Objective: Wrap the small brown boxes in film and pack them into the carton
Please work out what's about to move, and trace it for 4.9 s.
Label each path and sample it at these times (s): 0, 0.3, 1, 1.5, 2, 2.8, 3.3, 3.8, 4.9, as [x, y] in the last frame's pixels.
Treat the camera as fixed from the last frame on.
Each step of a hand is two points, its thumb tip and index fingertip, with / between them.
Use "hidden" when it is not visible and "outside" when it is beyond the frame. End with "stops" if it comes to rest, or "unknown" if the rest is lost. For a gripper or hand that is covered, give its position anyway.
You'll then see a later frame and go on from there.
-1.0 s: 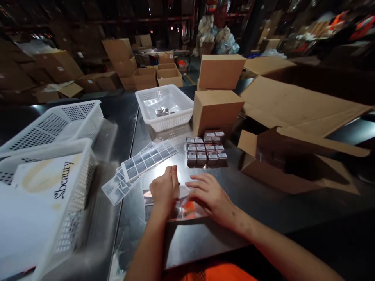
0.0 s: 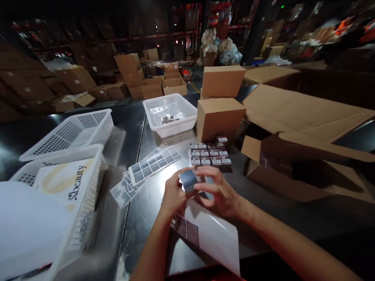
small brown box: [188, 180] [203, 186] [207, 191] [206, 191] [206, 191] [304, 173] [315, 165] [189, 176] [205, 189]
white sticker backing sheet: [208, 234] [214, 243] [215, 246] [215, 246] [214, 246] [203, 230] [192, 215] [195, 217] [198, 239]
left hand: [198, 186]/[191, 170] [203, 193]/[198, 175] [202, 195]/[200, 177] [202, 195]/[200, 177] [206, 196]/[201, 179] [206, 194]/[199, 178] [189, 177]/[186, 171] [196, 181]/[185, 170] [207, 202]/[199, 178]
right hand: [201, 194]/[197, 192] [234, 178]/[233, 175] [215, 184]/[220, 168] [214, 184]/[221, 171] [212, 186]/[221, 164] [312, 172]/[309, 165] [306, 158]/[309, 156] [200, 198]/[200, 176] [224, 185]/[219, 169]

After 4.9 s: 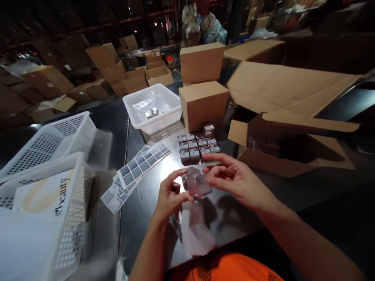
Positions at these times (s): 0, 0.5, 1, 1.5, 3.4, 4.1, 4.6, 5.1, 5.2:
white sticker backing sheet: [194, 229] [196, 228] [196, 227] [196, 227] hidden [182, 201] [188, 200] [202, 208] [203, 209]
right hand: [206, 178]/[202, 160] [201, 180]/[205, 157] [201, 180]/[206, 158] [200, 180]/[206, 160] [297, 143]/[289, 137] [178, 195]/[174, 178] [185, 187]/[183, 189] [201, 158]/[193, 144] [202, 160]/[194, 145]

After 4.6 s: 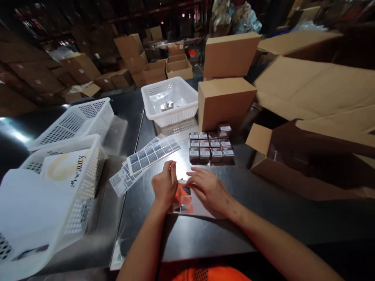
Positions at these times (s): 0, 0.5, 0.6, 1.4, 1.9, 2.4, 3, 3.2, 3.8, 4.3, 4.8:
small brown box: [204, 155] [204, 155] [205, 161] [204, 180] [204, 181] [203, 181] [180, 164] [175, 161] [184, 165] [202, 185] [203, 185]
white sticker backing sheet: [190, 201] [204, 212] [205, 213] [212, 234] [212, 235] [212, 234] [194, 202] [189, 202] [204, 226] [205, 236] [205, 236]
left hand: [170, 165]/[171, 164] [180, 170]/[179, 171] [185, 171]/[183, 170] [200, 184]/[196, 168] [199, 187]/[197, 169] [202, 187]/[197, 169] [184, 170]/[172, 159] [178, 167]/[167, 157] [187, 175]/[177, 159] [197, 193]/[196, 171] [200, 191]/[198, 171]
right hand: [190, 186]/[186, 188] [210, 160]/[204, 143] [211, 162]/[206, 144] [210, 173]/[212, 163] [209, 173]/[216, 158] [209, 173]/[217, 159] [195, 204]/[199, 183] [192, 202]/[188, 194] [215, 185]/[219, 180] [210, 179]/[215, 161] [209, 178]/[213, 166]

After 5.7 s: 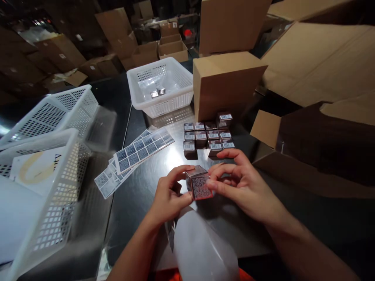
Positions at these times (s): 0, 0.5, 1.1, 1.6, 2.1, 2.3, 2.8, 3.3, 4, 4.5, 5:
small brown box: [200, 184] [197, 184] [340, 178] hidden hidden hidden hidden hidden hidden hidden hidden
small brown box: [224, 119] [224, 119] [224, 119] [224, 119] [224, 119] [224, 119] [224, 119] [225, 120] [186, 165] [193, 176] [199, 185]
white sticker backing sheet: [203, 248] [204, 246] [205, 239] [206, 234] [204, 227] [196, 208] [195, 193] [201, 201] [206, 235] [217, 237] [214, 241]
left hand: [195, 193]/[194, 169] [195, 193]/[194, 170] [208, 201]/[194, 171] [197, 187]/[189, 167] [174, 169]/[170, 157] [169, 167]/[168, 155] [165, 163]/[167, 161] [163, 162]/[169, 160] [192, 179]/[182, 160] [190, 185]/[189, 165] [187, 192]/[195, 170]
right hand: [206, 181]/[214, 168] [205, 181]/[215, 158] [333, 198]/[325, 165] [344, 154]/[348, 146] unknown

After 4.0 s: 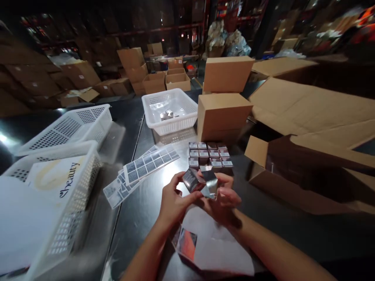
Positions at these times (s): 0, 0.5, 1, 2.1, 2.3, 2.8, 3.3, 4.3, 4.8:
small brown box: [191, 180] [197, 191] [203, 198] [204, 199] [204, 199] [183, 180] [171, 170] [203, 196] [204, 197]
white sticker backing sheet: [211, 244] [221, 244] [218, 249] [217, 252] [218, 252] [209, 219] [206, 196] [225, 252] [224, 251]
left hand: [198, 191]/[189, 174] [196, 197]/[195, 179] [193, 204]/[200, 183] [197, 204]/[203, 184] [199, 204]/[202, 184] [185, 185]/[180, 171] [177, 175]/[165, 166] [199, 204]/[197, 184] [199, 205]/[198, 183]
right hand: [197, 191]/[216, 188] [220, 179]/[222, 179] [211, 191]/[218, 174] [210, 191]/[218, 174] [209, 191]/[217, 174] [205, 192]/[215, 181] [192, 203]/[186, 206] [215, 186]/[221, 171] [215, 187]/[222, 173]

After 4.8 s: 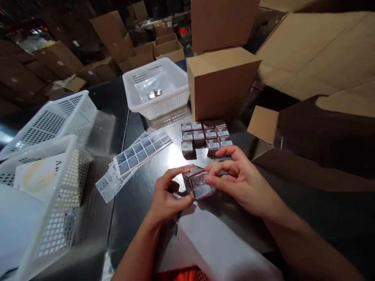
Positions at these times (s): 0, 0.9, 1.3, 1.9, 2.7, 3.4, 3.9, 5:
small brown box: [199, 183] [201, 185] [197, 184] [326, 150] hidden hidden hidden hidden
small brown box: [187, 148] [187, 148] [187, 148] [187, 148] [187, 148] [187, 148] [187, 148] [188, 167]
white sticker backing sheet: [220, 246] [236, 259] [228, 257] [230, 255] [196, 205] [216, 185] [219, 182] [211, 240]
left hand: [192, 194]/[190, 171] [193, 193]/[197, 177] [192, 195]/[187, 173] [207, 208]/[192, 171] [167, 167]/[167, 159] [177, 168]/[177, 162] [175, 166]/[172, 157] [188, 181]/[179, 160]
right hand: [206, 178]/[217, 157] [192, 184]/[191, 178] [207, 209]/[198, 170] [321, 169]/[315, 142] [185, 210]/[178, 173] [187, 174]/[181, 166] [185, 175]/[183, 173] [193, 190]/[193, 177]

